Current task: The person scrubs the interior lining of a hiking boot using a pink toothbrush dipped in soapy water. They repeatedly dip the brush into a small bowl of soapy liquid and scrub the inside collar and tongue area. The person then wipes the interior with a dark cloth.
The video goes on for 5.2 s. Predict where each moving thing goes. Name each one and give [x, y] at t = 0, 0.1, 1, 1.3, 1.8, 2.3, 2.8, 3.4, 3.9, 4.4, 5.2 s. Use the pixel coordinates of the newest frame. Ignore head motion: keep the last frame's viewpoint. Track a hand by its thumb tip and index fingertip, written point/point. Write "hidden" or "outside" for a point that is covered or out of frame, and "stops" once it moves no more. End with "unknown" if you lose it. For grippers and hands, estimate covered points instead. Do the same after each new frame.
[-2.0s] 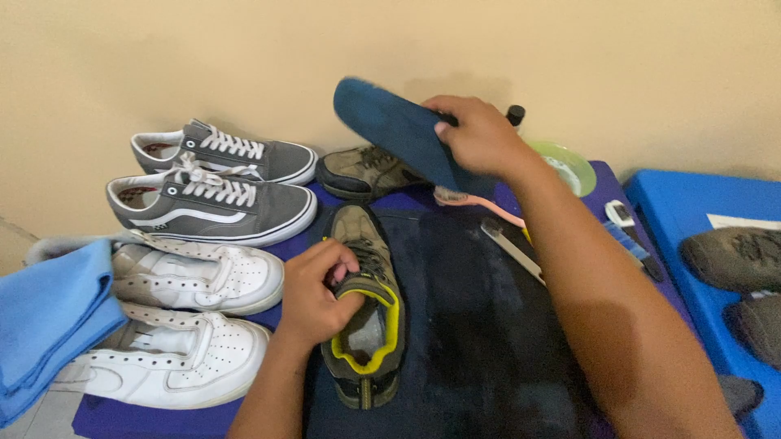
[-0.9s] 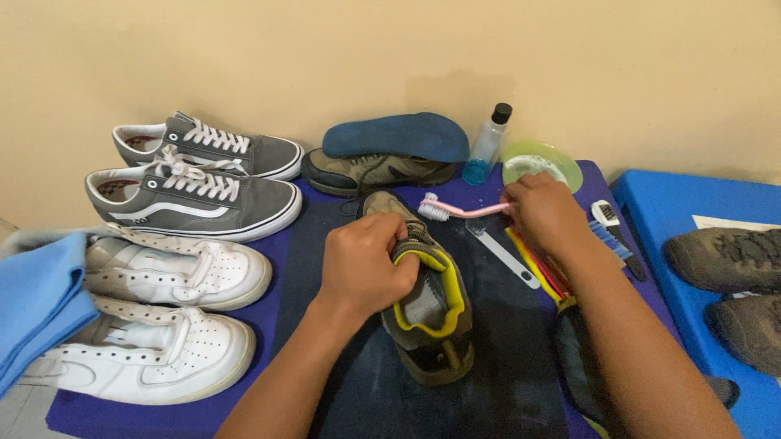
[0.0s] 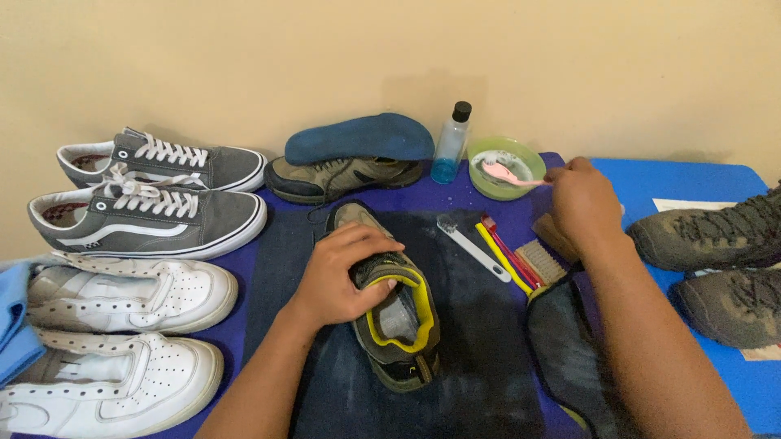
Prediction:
pink long-handled brush: [531, 183] [530, 180] [547, 183] [545, 198] [546, 200] [541, 196] [481, 364] [414, 330] [404, 327] [424, 341] [415, 328]
left hand: [398, 278]/[404, 249] [397, 279]/[402, 248] [398, 281]/[401, 249] [397, 279]/[402, 248] [397, 280]/[403, 250] [397, 281]/[404, 249] [389, 274]/[404, 250] [389, 275]/[404, 251] [389, 269]/[403, 253] stops
right hand: [560, 195]/[549, 181] [564, 192]/[549, 178] [576, 196]/[564, 193] [558, 212]/[551, 206] [558, 223]/[541, 210] [564, 236]/[551, 197] [559, 397]/[519, 357] [472, 362]/[444, 326] [415, 352]/[391, 309] [468, 412]/[426, 347] [463, 367]/[426, 329]

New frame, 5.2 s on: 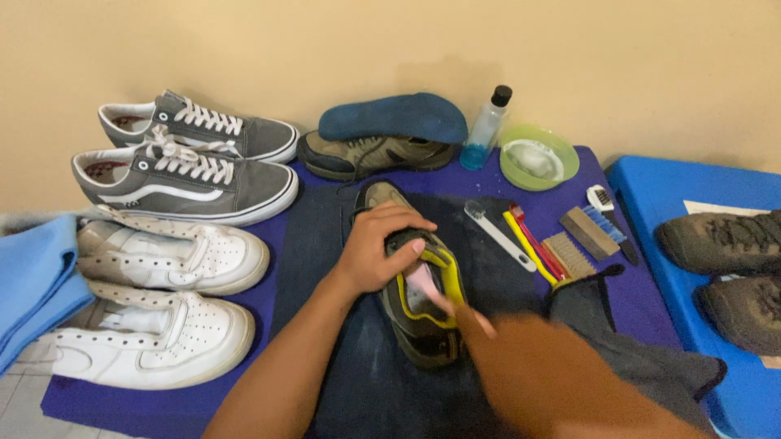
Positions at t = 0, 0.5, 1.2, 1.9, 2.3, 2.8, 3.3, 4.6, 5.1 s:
pink long-handled brush: [447, 305] [452, 322] [433, 275] [434, 286] [438, 286] [439, 263] [438, 274] [437, 261] [435, 275]
right hand: [489, 347]/[451, 310] [457, 311]/[439, 283] [456, 298]/[440, 281] [461, 311]/[442, 289] [456, 312]/[438, 292] [441, 274]/[436, 265] [448, 298]/[427, 274] [435, 275]/[439, 270] [432, 284]/[424, 272]

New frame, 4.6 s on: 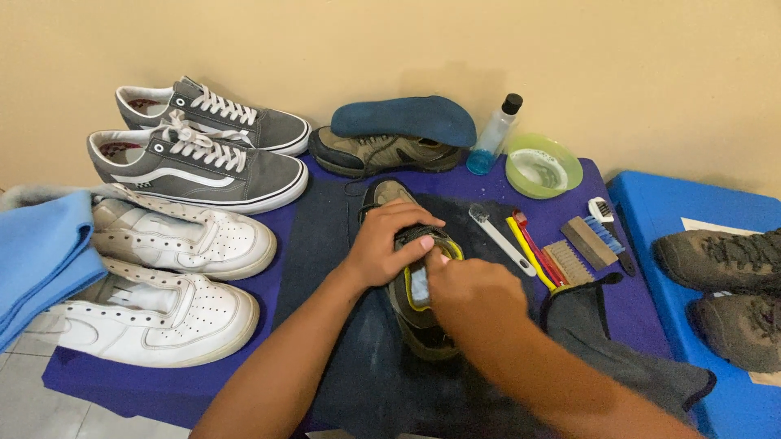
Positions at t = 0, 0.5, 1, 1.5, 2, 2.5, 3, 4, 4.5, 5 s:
pink long-handled brush: [442, 259] [440, 272] [451, 258] [449, 267] [438, 274] [452, 306] [459, 317] [445, 301] [438, 286] [442, 271]
right hand: [440, 272]/[444, 268] [437, 281]/[430, 268] [444, 271]/[439, 257] [451, 281]/[446, 270] [447, 304]/[446, 293] [475, 356]/[469, 342] [511, 375]/[481, 336] [488, 328]/[483, 313] [462, 319]/[441, 294] [446, 288]/[442, 283]

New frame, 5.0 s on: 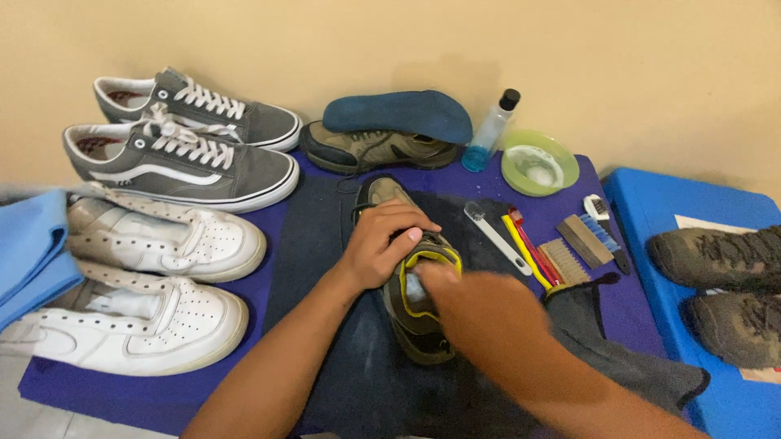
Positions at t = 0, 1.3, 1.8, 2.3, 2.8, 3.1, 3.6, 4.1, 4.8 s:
pink long-handled brush: [439, 272] [443, 303] [437, 294] [434, 279] [438, 263] [448, 280] [433, 266] [435, 274] [439, 285]
left hand: [420, 230]/[439, 232] [423, 230]/[439, 231] [423, 227]/[441, 232] [421, 228]/[441, 232] [418, 225]/[440, 233] [393, 199]/[418, 178] [376, 186]/[383, 173] [375, 191]/[383, 173] [372, 192]/[381, 174]
right hand: [443, 290]/[439, 284] [486, 331]/[495, 336] [461, 320]/[469, 322] [436, 293]/[464, 307] [443, 270]/[457, 290] [477, 323]/[476, 310] [439, 268]/[441, 261] [435, 279]/[436, 265] [465, 324]/[440, 300]

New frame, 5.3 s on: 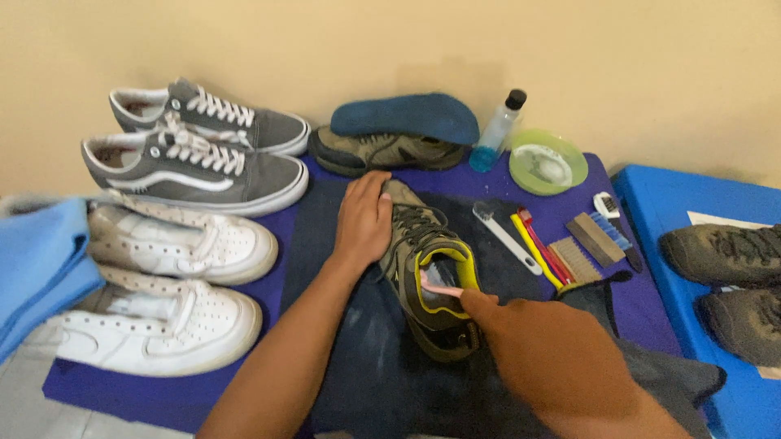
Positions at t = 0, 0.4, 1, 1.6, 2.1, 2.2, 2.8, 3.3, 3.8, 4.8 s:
pink long-handled brush: [449, 291] [446, 283] [477, 315] [611, 202] [581, 174] [583, 176] [601, 189] [603, 207] [618, 205] [447, 275]
left hand: [383, 196]/[389, 175] [381, 196]/[389, 176] [386, 196]/[390, 174] [445, 249]/[459, 228] [445, 252]/[459, 230] [445, 251]/[459, 229] [445, 251]/[459, 229] [445, 251]/[459, 229] [446, 258]/[461, 231] [443, 249]/[458, 230]
right hand: [502, 331]/[478, 305] [486, 321]/[420, 281] [551, 368]/[513, 346] [672, 242]/[677, 243] [593, 191]/[610, 188] [600, 192]/[613, 187] [635, 208]/[627, 218] [619, 234]/[604, 239] [645, 246]/[628, 256] [468, 312]/[444, 276]

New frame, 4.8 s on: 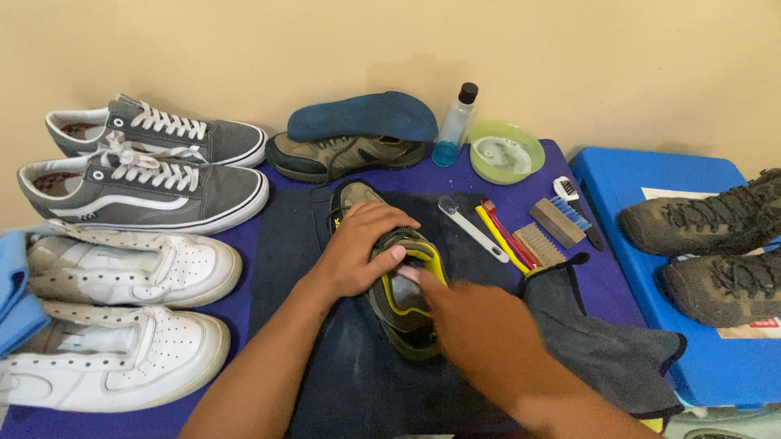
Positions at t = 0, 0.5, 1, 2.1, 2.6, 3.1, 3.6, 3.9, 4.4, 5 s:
pink long-handled brush: [412, 273] [413, 276] [416, 281] [411, 257] [400, 261] [407, 276] [422, 294] [393, 261] [410, 281] [413, 290]
right hand: [435, 308]/[410, 275] [443, 311]/[411, 278] [454, 316]/[418, 286] [409, 270]/[397, 251] [430, 292]/[405, 259] [441, 304]/[404, 275] [462, 324]/[452, 312] [416, 284]/[398, 258] [457, 305]/[435, 288] [457, 313]/[435, 290]

